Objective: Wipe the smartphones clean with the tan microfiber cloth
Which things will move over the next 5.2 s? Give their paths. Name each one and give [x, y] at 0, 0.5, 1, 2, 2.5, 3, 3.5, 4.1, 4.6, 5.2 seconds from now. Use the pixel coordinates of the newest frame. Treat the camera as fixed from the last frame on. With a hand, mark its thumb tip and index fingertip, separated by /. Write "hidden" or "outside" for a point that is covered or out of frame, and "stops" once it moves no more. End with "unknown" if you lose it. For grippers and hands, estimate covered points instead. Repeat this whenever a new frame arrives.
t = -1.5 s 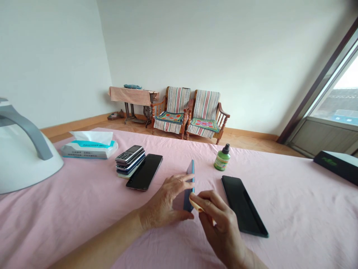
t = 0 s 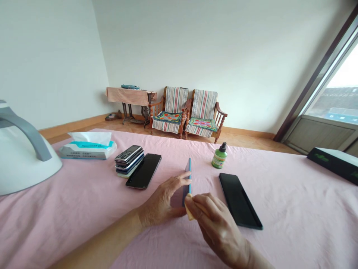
blue gradient smartphone: [188, 183] [189, 185] [193, 190] [193, 184] stops
tan microfiber cloth: [190, 209] [191, 207] [201, 197] [193, 208] [199, 208] [195, 207] [196, 206] [194, 206] [201, 195] [191, 205]
left hand: [190, 210]/[194, 184] [187, 211]/[196, 184] [184, 200]/[191, 199] [186, 196]/[192, 190] [188, 193]/[191, 187] [189, 194]/[193, 189] [190, 194]/[193, 188] [188, 191]/[191, 186] [187, 193]/[188, 185] [189, 197]/[189, 187]
right hand: [197, 215]/[182, 201] [199, 214]/[187, 202] [208, 200]/[195, 192] [202, 215]/[193, 198] [205, 212]/[194, 196] [202, 212]/[193, 197] [204, 210]/[194, 198] [202, 210]/[192, 196] [208, 202]/[199, 189] [197, 211]/[186, 198]

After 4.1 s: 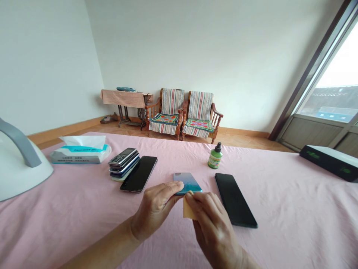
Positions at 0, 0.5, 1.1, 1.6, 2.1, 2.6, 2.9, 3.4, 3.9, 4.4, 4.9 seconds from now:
blue gradient smartphone: [186, 183] [185, 182] [186, 185] [186, 185] [187, 189] [187, 200] stops
tan microfiber cloth: [189, 207] [196, 196] [185, 206] [193, 204] [209, 191] [205, 193] [199, 197] [193, 198] [190, 182] [191, 179] [186, 181]
left hand: [183, 193]/[185, 188] [182, 194]/[183, 186] [184, 198]/[184, 188] [185, 199]/[184, 188] [182, 206]/[189, 201] [188, 217]/[186, 208] [174, 191]/[178, 187] [181, 207]/[183, 197] stops
right hand: [197, 211]/[187, 197] [203, 202]/[194, 189] [192, 212]/[181, 199] [196, 211]/[187, 195] [216, 193]/[204, 188] [209, 197]/[201, 198] [204, 203]/[202, 210] [201, 204]/[192, 207] [197, 186]/[189, 191] [197, 182]/[189, 187] [192, 184]/[183, 186]

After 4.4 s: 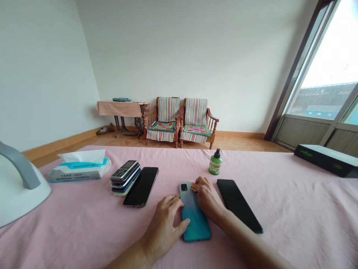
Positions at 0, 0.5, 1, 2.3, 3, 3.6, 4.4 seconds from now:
tan microfiber cloth: [194, 188] [189, 190] [188, 194] [188, 185] [181, 188] [180, 199] [184, 196]
left hand: [187, 221]/[187, 209] [187, 221]/[188, 210] [187, 220]/[187, 209] [187, 220]/[188, 210] [183, 217]/[185, 204] [170, 209]/[181, 201] [170, 208]/[182, 202]
right hand: [200, 191]/[193, 196] [195, 192]/[186, 195] [195, 195]/[186, 197] [194, 188]/[188, 192] [185, 187]/[178, 195] [187, 198]/[178, 205] [189, 197]/[183, 201]

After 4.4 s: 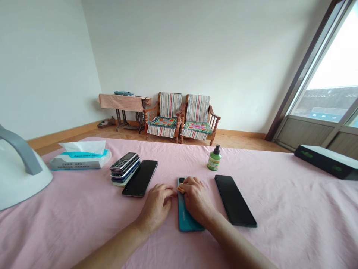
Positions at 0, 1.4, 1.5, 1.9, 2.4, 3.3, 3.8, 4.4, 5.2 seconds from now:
tan microfiber cloth: [181, 189] [181, 185] [181, 184] [186, 181] [187, 183] [185, 184] [189, 182] [188, 182] [187, 179]
left hand: [167, 200]/[180, 195] [172, 198]/[180, 197] [177, 198]/[180, 197] [184, 205]/[181, 189] [184, 205]/[181, 190] [184, 207]/[181, 191] [184, 207]/[182, 191] [185, 208]/[182, 189] [181, 211]/[180, 190]
right hand: [187, 190]/[180, 194] [187, 190]/[178, 191] [187, 190]/[179, 190] [191, 185]/[185, 187] [192, 185]/[186, 186] [191, 187]/[186, 191] [195, 184]/[187, 184] [193, 182]/[185, 186] [193, 178]/[186, 182]

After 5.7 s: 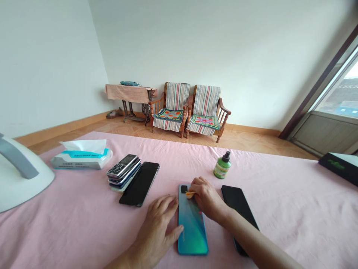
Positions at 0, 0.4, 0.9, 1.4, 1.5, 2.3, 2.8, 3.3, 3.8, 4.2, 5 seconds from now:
tan microfiber cloth: [190, 194] [191, 197] [190, 193] [197, 193] [197, 188] [182, 185] [181, 186] [182, 194] [191, 198] [188, 198] [186, 198]
left hand: [181, 227]/[182, 202] [182, 227]/[182, 202] [182, 227]/[182, 203] [189, 260]/[184, 200] [191, 268]/[186, 200] [195, 261]/[188, 199] [191, 265]/[185, 202] outside/[184, 201] stops
right hand: [194, 191]/[189, 197] [194, 192]/[189, 199] [195, 190]/[189, 195] [204, 195]/[196, 198] [205, 192]/[198, 193] [192, 186]/[185, 189] [187, 186]/[181, 192] [186, 189]/[182, 197] [197, 197]/[190, 204] [193, 198]/[187, 204] [192, 198]/[186, 205]

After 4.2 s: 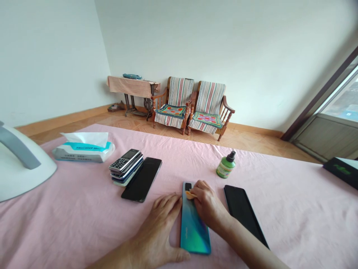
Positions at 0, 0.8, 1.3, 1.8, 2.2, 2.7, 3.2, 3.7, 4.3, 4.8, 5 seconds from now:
tan microfiber cloth: [190, 195] [189, 195] [197, 204] [189, 232] [189, 208] [187, 201] [186, 194] [187, 210] [186, 237] [191, 210] [194, 197]
left hand: [188, 266]/[186, 199] [190, 267]/[188, 200] [186, 263]/[185, 200] [186, 263]/[187, 200] [184, 264]/[185, 199] [183, 262]/[187, 201] [186, 253]/[188, 197] [186, 253]/[187, 197] [185, 250]/[186, 196] [184, 253]/[187, 197] [185, 254]/[187, 197]
right hand: [195, 195]/[189, 201] [194, 195]/[188, 202] [206, 209]/[199, 215] [193, 225]/[185, 235] [193, 207]/[187, 216] [193, 198]/[187, 205] [192, 194]/[186, 200] [192, 209]/[185, 217] [194, 235]/[181, 240] [198, 210]/[191, 219] [201, 201]/[193, 206]

